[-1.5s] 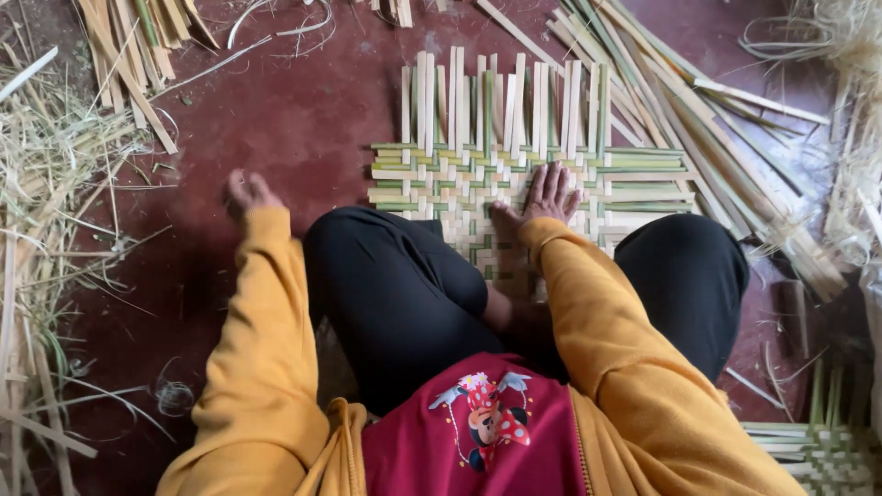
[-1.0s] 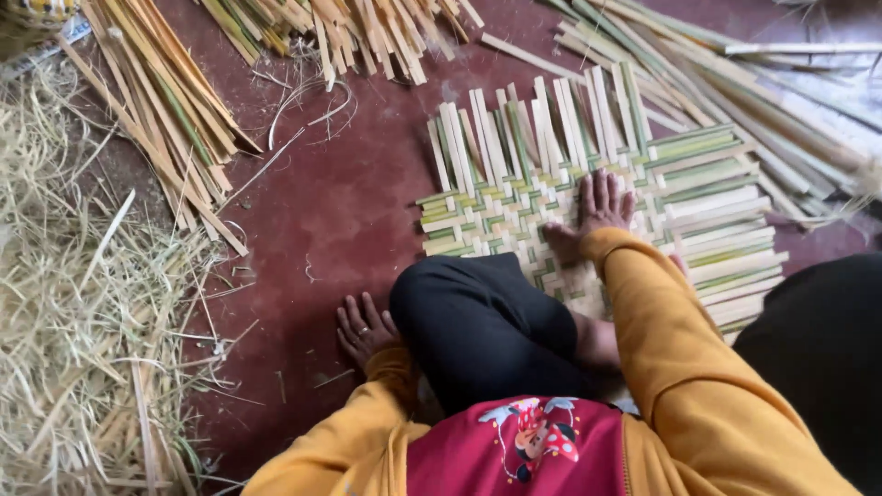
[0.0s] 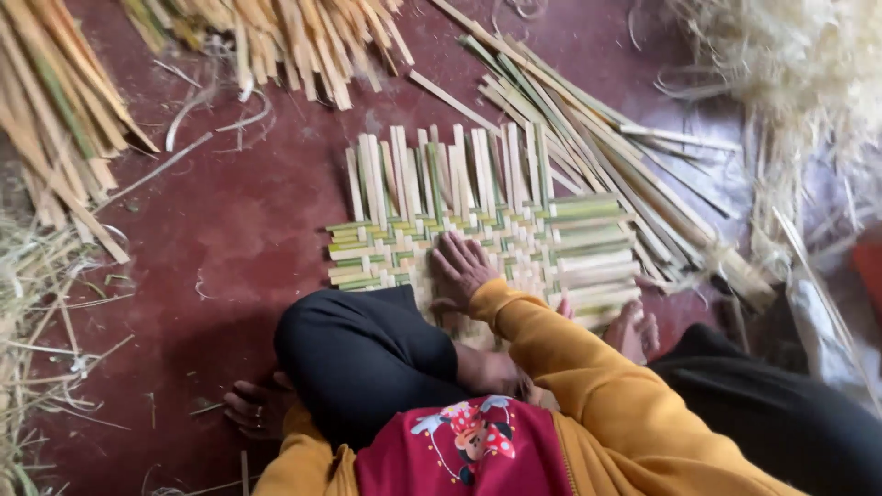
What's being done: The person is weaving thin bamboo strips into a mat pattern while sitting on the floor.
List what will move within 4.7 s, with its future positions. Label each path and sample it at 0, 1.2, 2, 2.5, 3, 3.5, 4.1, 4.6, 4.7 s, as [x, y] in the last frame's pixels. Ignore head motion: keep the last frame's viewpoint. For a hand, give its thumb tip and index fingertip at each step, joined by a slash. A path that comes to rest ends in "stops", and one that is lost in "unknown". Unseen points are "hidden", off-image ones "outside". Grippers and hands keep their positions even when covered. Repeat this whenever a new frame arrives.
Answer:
bundle of green and pale bamboo strips: [586, 145] [586, 145] [486, 110] [527, 7] [457, 44] [403, 58] [442, 107] [435, 121] [435, 121]
left hand: [278, 373]/[238, 384] [284, 416]/[245, 433] [121, 461]/[57, 476] [332, 275]/[309, 247] [326, 265]/[292, 240] [322, 263]/[296, 241] [318, 242]/[306, 231] [286, 261]/[286, 244] [281, 260]/[282, 244]
right hand: [432, 306]/[437, 244] [449, 237]/[451, 227] [525, 189]/[553, 104] [569, 107]/[595, 74] [542, 123]/[549, 84] [504, 103]/[488, 55] [548, 114]/[548, 105] [532, 122]/[533, 115] [534, 115]/[536, 111]

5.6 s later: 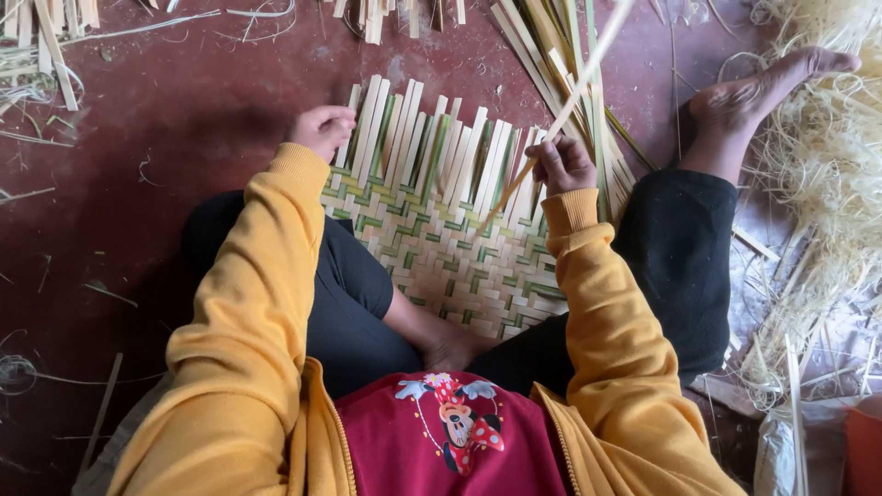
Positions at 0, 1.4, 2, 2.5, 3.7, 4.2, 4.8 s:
woven bamboo mat: [438, 220] [431, 213] [432, 207] [438, 203] [438, 221] [453, 222] [455, 209]
pale bamboo strip: [562, 121] [406, 83] [438, 87] [445, 91] [540, 112] [470, 167] [472, 176]
left hand: [343, 122]/[349, 112] [354, 135]/[363, 107] [380, 130]/[387, 115] [399, 145]/[401, 138] [382, 180]/[412, 164] [408, 203]/[434, 199] [313, 121]/[308, 122]
right hand: [546, 141]/[547, 143] [399, 129]/[417, 113] [406, 107]/[409, 99] [407, 109]/[425, 106] [575, 178]/[576, 168] [527, 182]/[522, 180] [520, 186]/[516, 178]

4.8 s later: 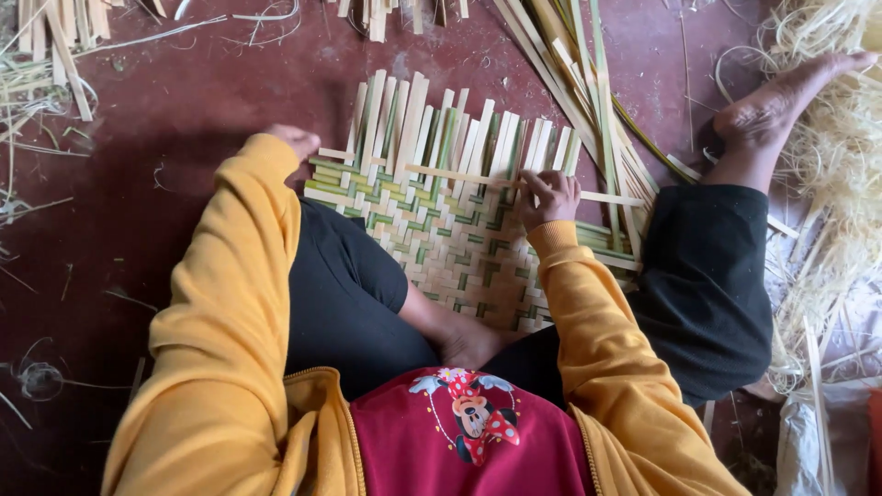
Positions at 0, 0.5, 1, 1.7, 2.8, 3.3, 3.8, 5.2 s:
woven bamboo mat: [452, 214] [452, 214] [452, 214] [452, 214] [464, 200] [461, 203] [468, 204] [472, 204]
pale bamboo strip: [475, 178] [483, 178] [495, 181] [505, 174] [500, 177] [497, 190] [492, 190] [495, 138]
left hand: [317, 132]/[312, 133] [329, 141]/[333, 137] [365, 164]/[385, 152] [342, 146]/[346, 143] [353, 148]/[368, 139] [357, 151]/[358, 156] [403, 141]/[400, 138] [424, 173]/[431, 165]
right hand: [524, 185]/[519, 177] [522, 189]/[517, 181] [418, 176]/[413, 161] [421, 159]/[424, 160] [401, 167]/[395, 147] [384, 191]/[397, 165] [417, 223]/[414, 195] [434, 178]/[434, 175]

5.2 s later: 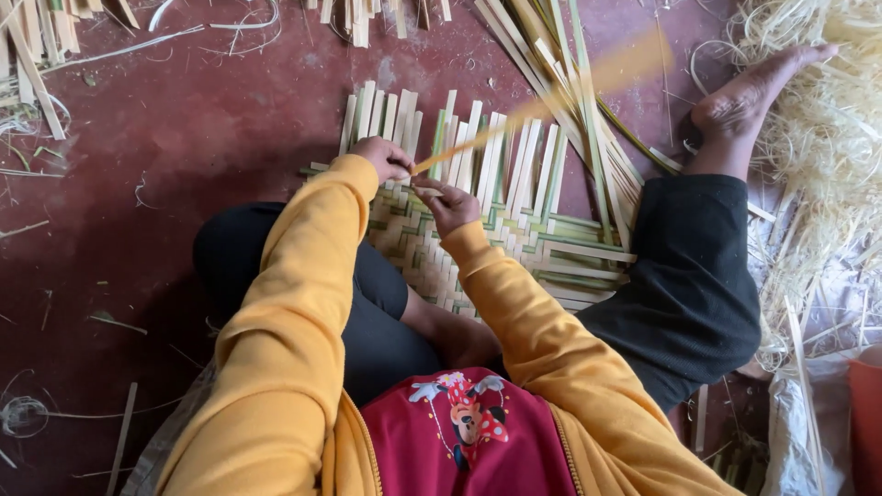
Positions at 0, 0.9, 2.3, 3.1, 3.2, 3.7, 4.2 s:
pale bamboo strip: [475, 142] [477, 201] [491, 164] [471, 202] [471, 200] [475, 214] [475, 218]
left hand: [405, 179]/[412, 171] [399, 172]/[405, 139] [429, 188]/[434, 182] [439, 190]/[424, 137] [447, 186]/[440, 144] [457, 203]/[462, 208] [461, 207]/[465, 209]
right hand: [415, 187]/[416, 183] [450, 200]/[439, 197] [434, 196]/[438, 197] [473, 208]/[468, 197] [472, 213]/[469, 205] [485, 188]/[492, 176] [489, 176]/[482, 169]

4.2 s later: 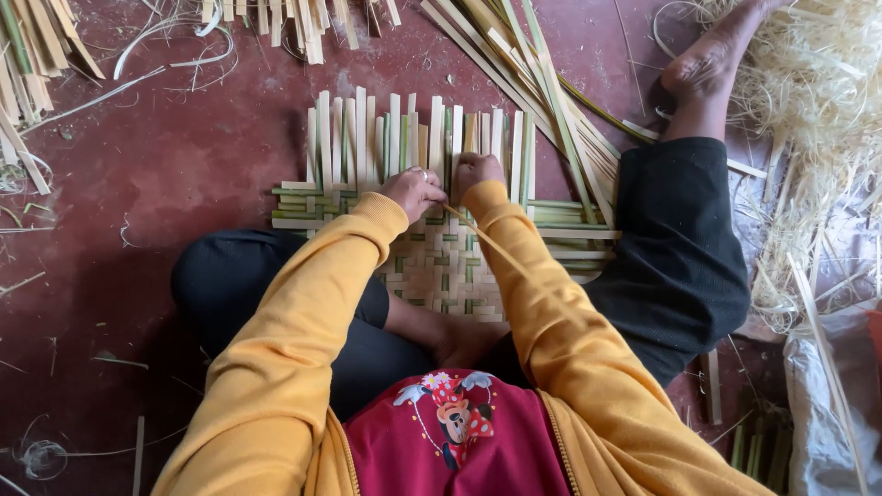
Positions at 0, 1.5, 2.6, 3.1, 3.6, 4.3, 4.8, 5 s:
woven bamboo mat: [430, 218] [427, 216] [423, 219] [420, 217] [416, 213] [414, 208] [410, 207] [414, 214]
pale bamboo strip: [452, 211] [448, 191] [445, 195] [441, 194] [438, 188] [432, 184] [428, 186] [434, 191]
left hand: [438, 201]/[442, 202] [466, 190]/[472, 186] [460, 199]/[465, 200] [457, 202]/[462, 204] [450, 192]/[461, 190] [439, 186]/[449, 146] [464, 186]/[472, 165] [474, 200]/[489, 186]
right hand: [463, 168]/[456, 162] [477, 236]/[472, 235] [481, 176]/[497, 146] [488, 168]/[475, 158] [468, 176]/[479, 176] [492, 181]/[488, 179] [507, 181]/[502, 176] [493, 217]/[486, 213]

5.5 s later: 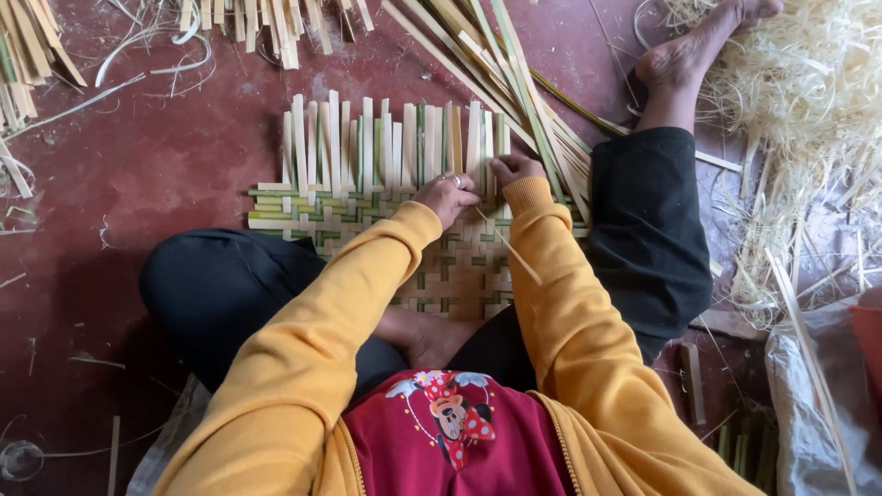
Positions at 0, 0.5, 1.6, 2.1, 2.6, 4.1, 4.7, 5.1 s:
woven bamboo mat: [411, 218] [401, 218] [398, 220] [399, 223] [378, 235] stops
pale bamboo strip: [425, 194] [411, 195] [411, 196] [412, 202] [395, 211] stops
green bamboo strip: hidden hidden hidden hidden hidden [405, 169] [427, 181] [417, 181]
left hand: [469, 203]/[477, 207] [462, 203]/[474, 210] [458, 199]/[470, 168] [501, 202]/[492, 185] [460, 280]/[465, 247] [317, 165]/[315, 161] [389, 219]/[379, 175] [385, 217]/[370, 174]
right hand: [492, 165]/[496, 162] [472, 165]/[489, 172] [507, 176]/[508, 168] [513, 180]/[521, 182] [529, 158]/[536, 150] [439, 177]/[437, 172] [454, 188]/[462, 178] [448, 184]/[457, 179]

